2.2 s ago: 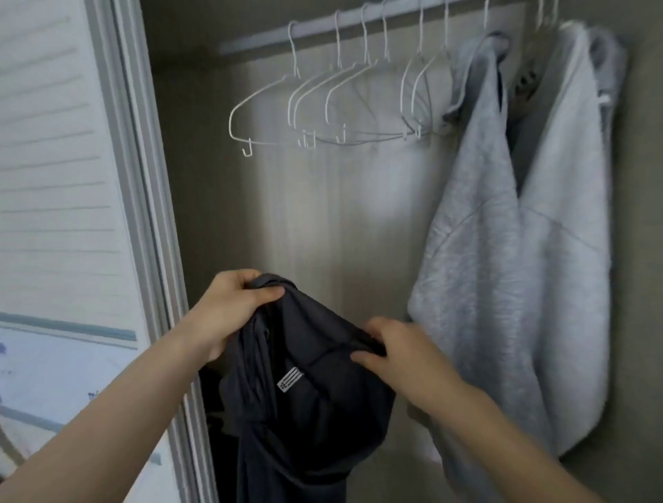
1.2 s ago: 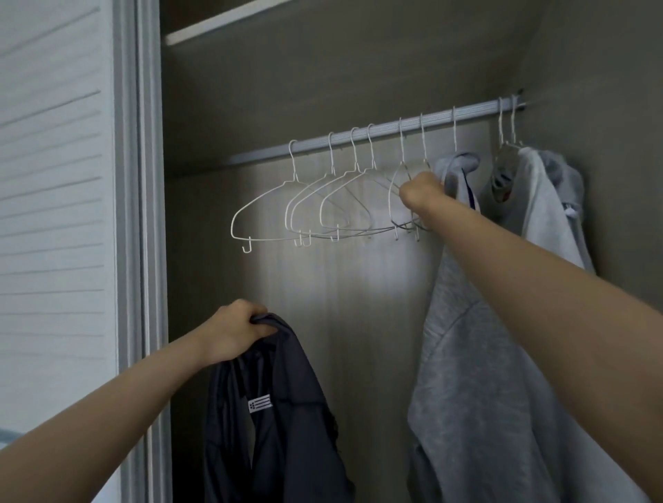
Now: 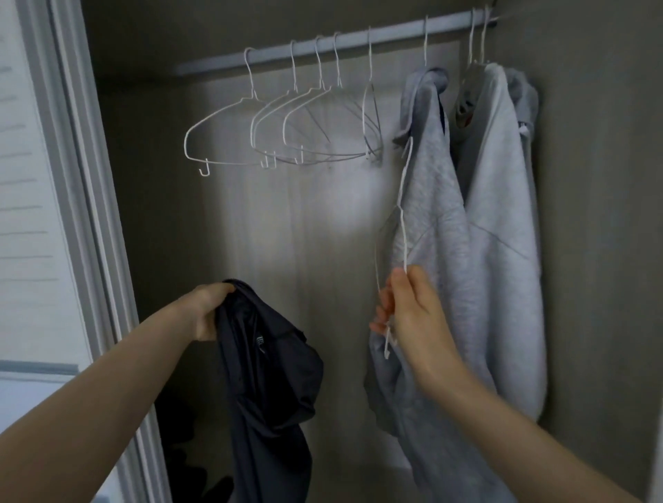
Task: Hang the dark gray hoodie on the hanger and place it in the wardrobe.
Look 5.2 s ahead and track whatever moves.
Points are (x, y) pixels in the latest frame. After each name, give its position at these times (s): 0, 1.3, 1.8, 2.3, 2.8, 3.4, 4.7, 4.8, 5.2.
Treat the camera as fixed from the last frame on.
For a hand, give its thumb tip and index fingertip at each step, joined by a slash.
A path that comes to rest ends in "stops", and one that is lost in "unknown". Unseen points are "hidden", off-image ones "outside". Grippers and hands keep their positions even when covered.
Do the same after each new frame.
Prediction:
dark gray hoodie: (267, 389) (269, 425) (263, 412) (287, 409) (272, 429) (280, 455) (361, 439) (359, 428) (339, 397)
white wire hanger: (394, 264) (298, 341) (298, 338) (325, 311) (316, 313) (262, 349) (343, 293) (357, 281) (339, 260)
left hand: (236, 292)/(245, 301) (264, 282)/(269, 296) (280, 254)/(268, 278) (286, 252)/(295, 266) (276, 258)/(286, 272) (242, 298)/(239, 325) (289, 293)/(280, 319) (258, 296)/(255, 318) (272, 277)/(261, 298)
right hand: (392, 269)/(393, 294) (367, 356)/(358, 380) (359, 339)/(315, 361) (324, 389)/(325, 367) (294, 419)/(291, 389) (391, 436)/(381, 424) (387, 311)/(373, 321) (404, 306)/(399, 314) (409, 298)/(395, 298)

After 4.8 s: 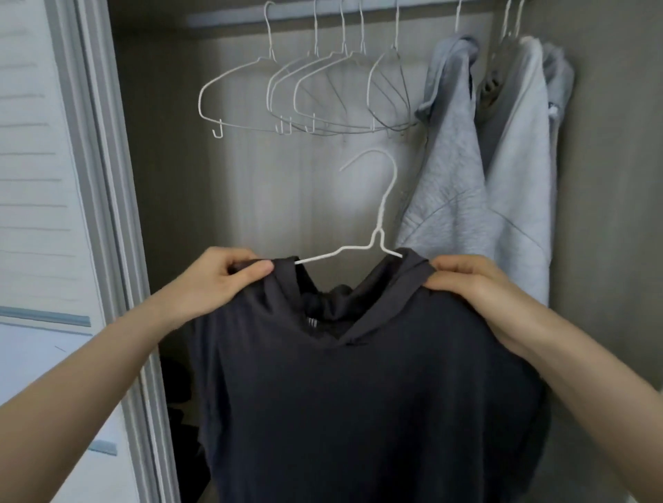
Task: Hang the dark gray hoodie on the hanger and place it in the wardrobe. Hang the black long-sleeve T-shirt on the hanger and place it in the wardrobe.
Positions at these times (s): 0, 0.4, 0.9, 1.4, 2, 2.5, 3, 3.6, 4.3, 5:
dark gray hoodie: (368, 389) (349, 359) (345, 324) (482, 265) (409, 205) (359, 186) (381, 191) (355, 223) (379, 301) hidden
white wire hanger: (373, 251) (355, 227) (325, 184) (415, 87) outside outside (405, 23) (375, 21) hidden hidden
left hand: (271, 261)/(266, 282) (285, 243)/(272, 264) (264, 206)/(251, 234) (377, 157)/(388, 161) (449, 134)/(420, 61) (352, 168)/(351, 174) (384, 214)/(376, 170) (342, 285)/(345, 279) outside unknown
right hand: (416, 280)/(410, 288) (421, 273)/(408, 272) (436, 225)/(430, 258) (565, 90)/(523, 131) outside (411, 12)/(402, 22) (429, 31)/(422, 36) (367, 190)/(376, 157) outside unknown

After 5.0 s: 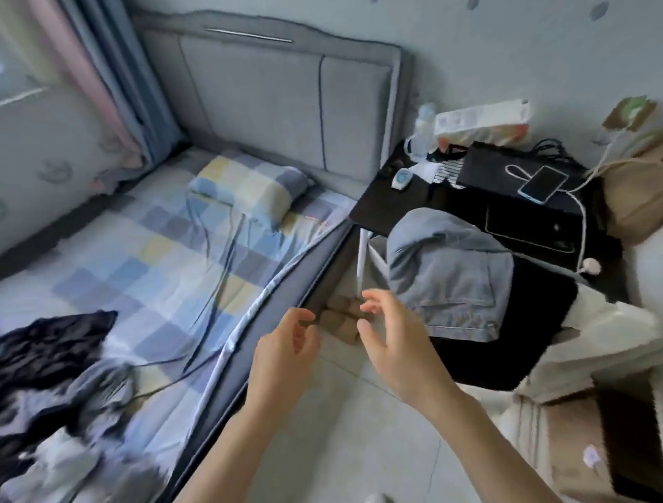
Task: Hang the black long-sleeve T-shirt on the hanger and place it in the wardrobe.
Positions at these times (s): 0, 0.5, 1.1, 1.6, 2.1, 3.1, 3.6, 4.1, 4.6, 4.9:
black long-sleeve T-shirt: (36, 430) (36, 430) (36, 430) outside outside outside outside (154, 272) (366, 240) (409, 282)
left hand: (311, 328)/(316, 325) outside outside outside outside outside outside outside (260, 215)/(253, 225) (350, 111)/(362, 120)
right hand: (360, 317)/(361, 291) (42, 456)/(49, 438) outside outside outside outside outside outside outside/(322, 39) (456, 79)/(414, 107)

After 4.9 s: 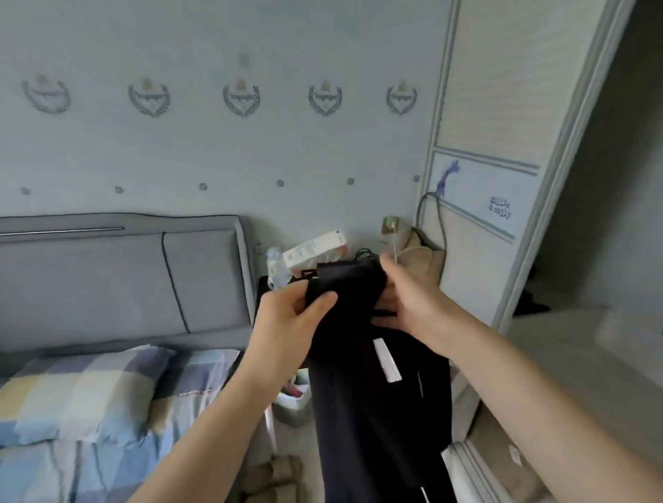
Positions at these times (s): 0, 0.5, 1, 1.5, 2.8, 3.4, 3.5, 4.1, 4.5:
black long-sleeve T-shirt: (375, 394) (402, 316) (449, 292) (613, 282) outside (612, 148) (610, 147) (618, 141) (628, 145)
left hand: (331, 294)/(340, 296) (419, 301)/(416, 281) (498, 264)/(501, 268) (603, 226)/(598, 225) (645, 130)/(643, 145) outside/(624, 120) (662, 102)/(625, 122) (662, 117)/(624, 131) outside/(637, 130)
right hand: (376, 258)/(355, 276) (437, 251)/(451, 280) (489, 331)/(502, 320) outside outside outside outside outside outside

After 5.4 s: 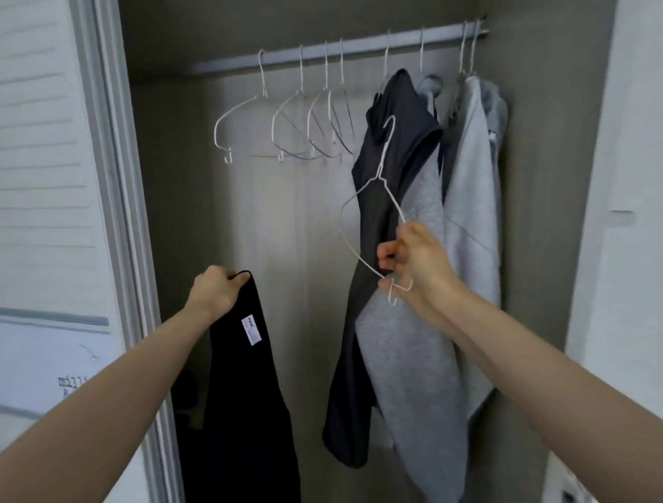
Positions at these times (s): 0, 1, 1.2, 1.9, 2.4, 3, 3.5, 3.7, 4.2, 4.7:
white wire hanger: (375, 228) (303, 308) (285, 340) (259, 334) (280, 310) (303, 297) (270, 291) (257, 310) (326, 276) (306, 250)
black long-sleeve T-shirt: (247, 404) (233, 438) (224, 459) (219, 445) (230, 424) (241, 426) (237, 426) (240, 435) (303, 439) (301, 418)
left hand: (247, 272)/(237, 296) (221, 274)/(219, 300) (236, 278)/(233, 305) (243, 250)/(246, 260) (259, 247)/(242, 257) (280, 232)/(273, 263) (246, 232)/(210, 265) (251, 259)/(215, 285) (245, 286)/(222, 311) (215, 265)/(203, 289)
right hand: (399, 229)/(395, 236) (409, 297)/(412, 321) (377, 328)/(380, 356) (340, 342)/(335, 373) (381, 330)/(368, 362) (313, 452)/(284, 415) (363, 425)/(353, 385) (384, 370)/(378, 372) (399, 299)/(396, 308) (408, 281)/(402, 295)

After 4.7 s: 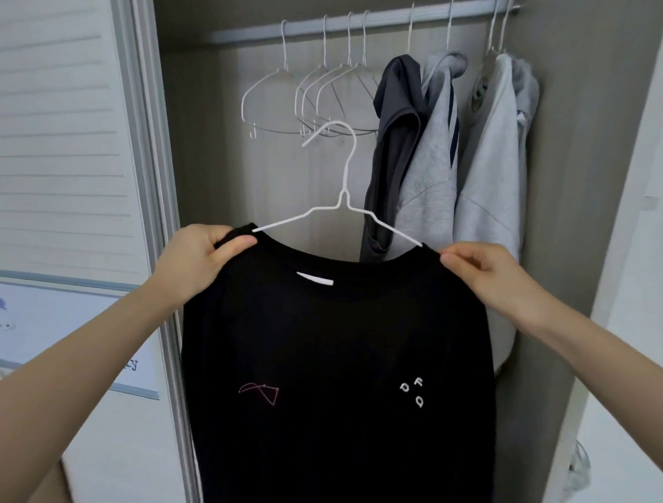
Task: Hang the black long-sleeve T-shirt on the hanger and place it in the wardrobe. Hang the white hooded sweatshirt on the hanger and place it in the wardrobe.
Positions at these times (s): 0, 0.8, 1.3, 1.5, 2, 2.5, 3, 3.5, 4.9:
white wire hanger: (342, 223) (312, 190) (320, 127) (359, 95) (371, 26) (370, 31) (364, 59) (366, 65) hidden
black long-sleeve T-shirt: (337, 379) (318, 333) (344, 276) (394, 247) (387, 210) (335, 199) (332, 214) (340, 249) hidden
left hand: (253, 235)/(241, 258) (267, 197)/(232, 225) (259, 162)/(246, 189) (287, 171)/(286, 185) (356, 93)/(376, 88) (323, 170)/(329, 164) (315, 172)/(319, 189) (324, 240)/(322, 237) unknown
right hand: (439, 255)/(432, 269) (387, 205)/(392, 226) (431, 138)/(405, 162) (479, 77)/(448, 89) (376, 2)/(375, 14) (349, 37)/(348, 42) (381, 66)/(375, 74) (355, 122)/(381, 110) outside

